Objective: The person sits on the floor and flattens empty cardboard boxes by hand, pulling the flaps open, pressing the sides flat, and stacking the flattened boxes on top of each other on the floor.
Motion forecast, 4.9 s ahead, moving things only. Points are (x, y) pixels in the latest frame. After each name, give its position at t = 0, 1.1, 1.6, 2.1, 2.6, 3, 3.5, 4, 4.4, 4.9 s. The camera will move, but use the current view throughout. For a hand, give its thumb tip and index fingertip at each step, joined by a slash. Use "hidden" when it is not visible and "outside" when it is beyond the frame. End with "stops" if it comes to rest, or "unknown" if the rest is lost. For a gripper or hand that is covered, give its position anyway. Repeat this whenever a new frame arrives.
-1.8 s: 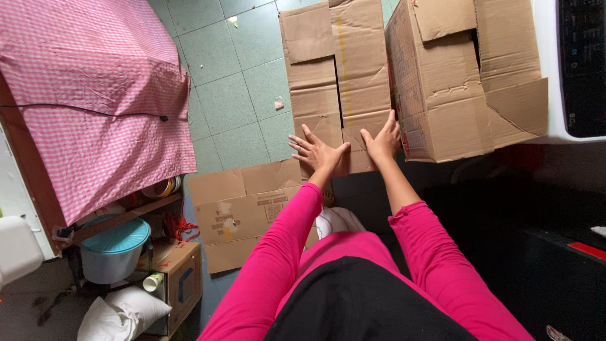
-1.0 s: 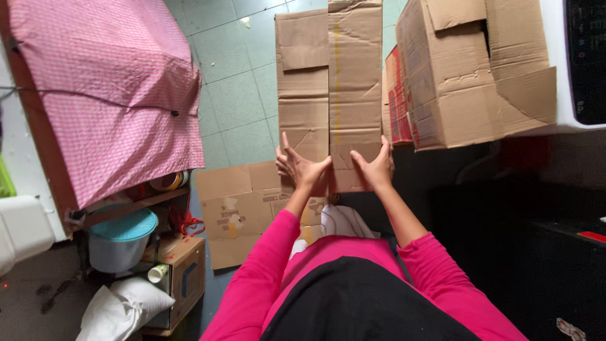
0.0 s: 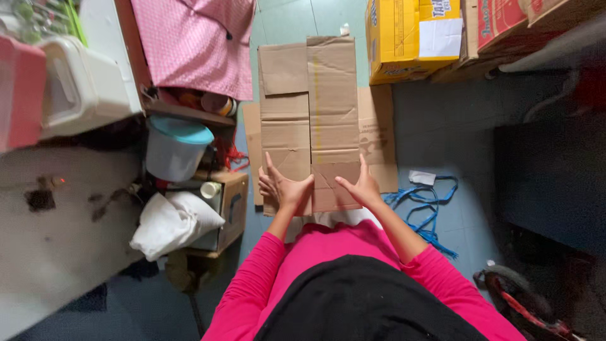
brown Chitato Lite cardboard box with red tape: (310, 125) (333, 137) (330, 126) (331, 144) (331, 147) (321, 144) (323, 148) (320, 154) (322, 150) (322, 148)
left hand: (311, 174)/(263, 152) (309, 167)/(298, 138) (298, 145)/(298, 115) (298, 152)/(309, 124) (313, 157)/(285, 138) (302, 153)/(283, 132) (342, 167)/(337, 145) (347, 171)/(347, 164) stops
right hand: (333, 177)/(363, 148) (329, 184)/(349, 163) (331, 166)/(323, 149) (313, 182)/(307, 166) (319, 161)/(314, 152) (341, 159)/(344, 142) (354, 162)/(360, 145) (354, 149)/(371, 138) (351, 157)/(373, 146) (375, 146)/(386, 139)

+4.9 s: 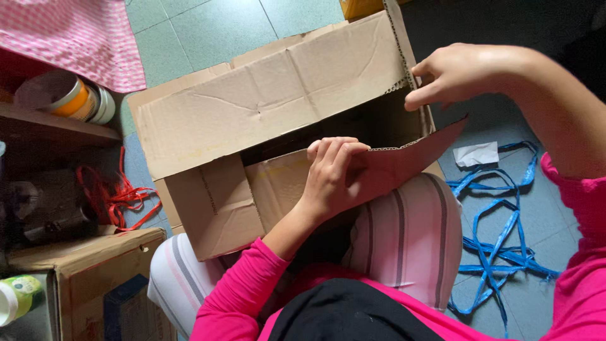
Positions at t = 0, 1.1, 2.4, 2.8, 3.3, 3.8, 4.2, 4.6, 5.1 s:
brown Chitato Lite cardboard box with red tape: (294, 137) (290, 118) (292, 109) (269, 118) (298, 103) (302, 101) (294, 91) (267, 88) (257, 86)
left hand: (363, 173)/(364, 149) (196, 150)/(140, 137) (229, 171)/(182, 136) (137, 199)/(140, 140) (112, 190)/(123, 172) (256, 158)/(224, 131) (223, 120)/(199, 124) (219, 170)/(197, 170) (238, 209)/(213, 205)
right hand: (410, 104)/(427, 89) (285, 156)/(261, 101) (237, 85)/(208, 80) (226, 64)/(211, 60) (233, 79)/(217, 70) (318, 114)/(319, 98) (311, 100)/(321, 69) (337, 105)/(340, 110) (331, 160)/(328, 122)

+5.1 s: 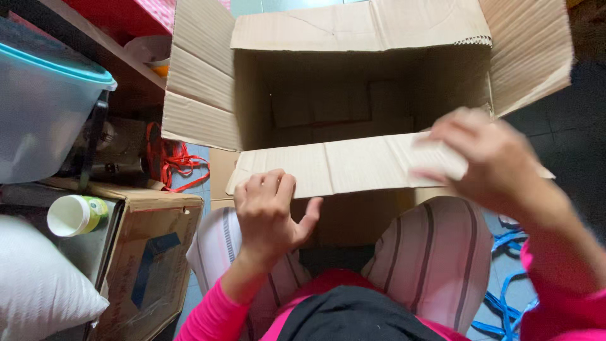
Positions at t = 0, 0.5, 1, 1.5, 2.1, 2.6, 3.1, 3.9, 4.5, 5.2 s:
brown Chitato Lite cardboard box with red tape: (365, 99) (363, 97) (371, 94) (369, 91) (365, 92) (330, 56) (361, 66) (360, 69) (365, 66) (359, 96)
left hand: (311, 202)/(289, 192) (343, 155)/(310, 122) (336, 164)/(313, 153) (332, 180)/(312, 170) (384, 165)/(358, 138) (369, 98)/(334, 99) (224, 42)/(219, 34) (234, 124)/(243, 125) (193, 96)/(209, 75) (297, 107)/(220, 61)
right hand: (416, 182)/(421, 148) (374, 93)/(367, 42) (369, 45)/(369, 32) outside (426, 78)/(429, 64) (560, 90)/(564, 85) (465, 85)/(495, 48) (383, 93)/(417, 51) (359, 86)/(375, 61) (382, 117)/(389, 101)

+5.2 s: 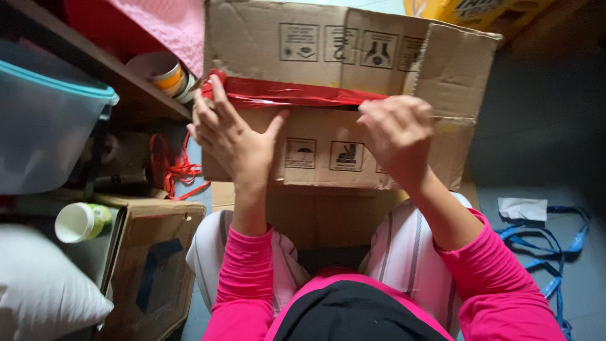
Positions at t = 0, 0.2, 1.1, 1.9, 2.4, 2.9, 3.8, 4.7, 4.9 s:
brown Chitato Lite cardboard box with red tape: (341, 99) (336, 98) (326, 105) (325, 105) (333, 102) (313, 112) (303, 105) (320, 118) (322, 116)
left hand: (285, 113)/(209, 74) (284, 112)/(202, 82) (412, 150)/(384, 120) (409, 162)/(391, 132) (415, 164)/(392, 136) (391, 153)/(371, 126) (249, 129)/(165, 112) (230, 159)/(188, 116) (203, 163)/(197, 138)
right hand: (365, 118)/(369, 103) (394, 98)/(453, 49) (405, 104)/(445, 80) (448, 110)/(470, 58) (522, 105)/(507, 75) (505, 117)/(506, 90) (359, 120)/(377, 86) (330, 69)/(333, 64) (332, 68)/(336, 61)

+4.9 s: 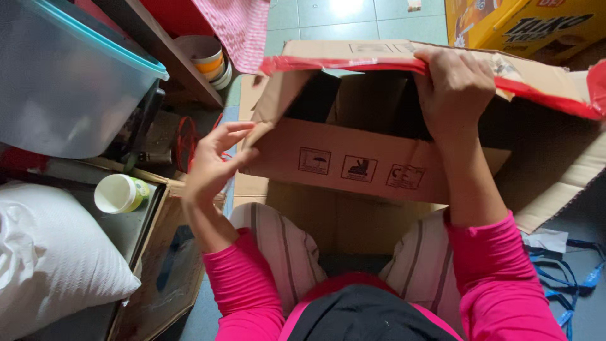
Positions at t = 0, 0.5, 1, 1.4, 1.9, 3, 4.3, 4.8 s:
brown Chitato Lite cardboard box with red tape: (398, 118) (387, 102) (411, 85) (418, 77) (412, 79) (430, 87) (406, 86) (423, 135)
left hand: (255, 151)/(250, 123) (187, 113)/(191, 129) (189, 103)/(211, 120) (231, 105)/(248, 121) (216, 104)/(223, 131) (311, 36)/(316, 19) (259, 112)/(237, 86) (262, 206)/(264, 184)
right hand: (419, 68)/(424, 61) (430, 23)/(446, 22) (520, 9)/outside (448, 71)/(465, 78) (378, 114)/(405, 67) (408, 159)/(416, 159) (559, 119)/(593, 112) (489, 184)/(486, 180)

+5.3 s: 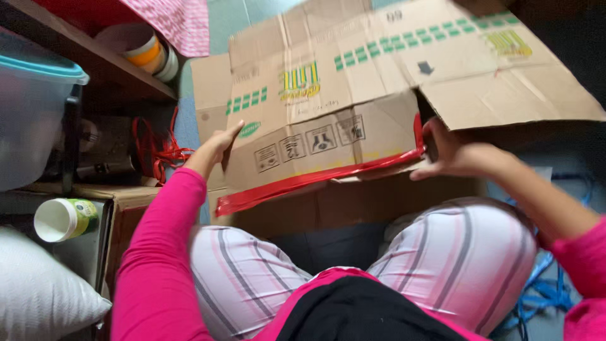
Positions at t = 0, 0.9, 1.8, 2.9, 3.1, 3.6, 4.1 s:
brown Chitato Lite cardboard box with red tape: (369, 95) (390, 72) (329, 115) (363, 104) (343, 105) (335, 136) (357, 127)
left hand: (247, 121)/(241, 133) (232, 94)/(261, 92) outside (244, 101)/(232, 112) (223, 112)/(215, 114) (242, 138)/(212, 141) (264, 135)/(237, 131)
right hand: (409, 176)/(415, 141) (484, 33)/(481, 14) outside (466, 102)/(489, 103) (454, 115)/(475, 118) (428, 138)/(457, 138) (451, 126)/(477, 127)

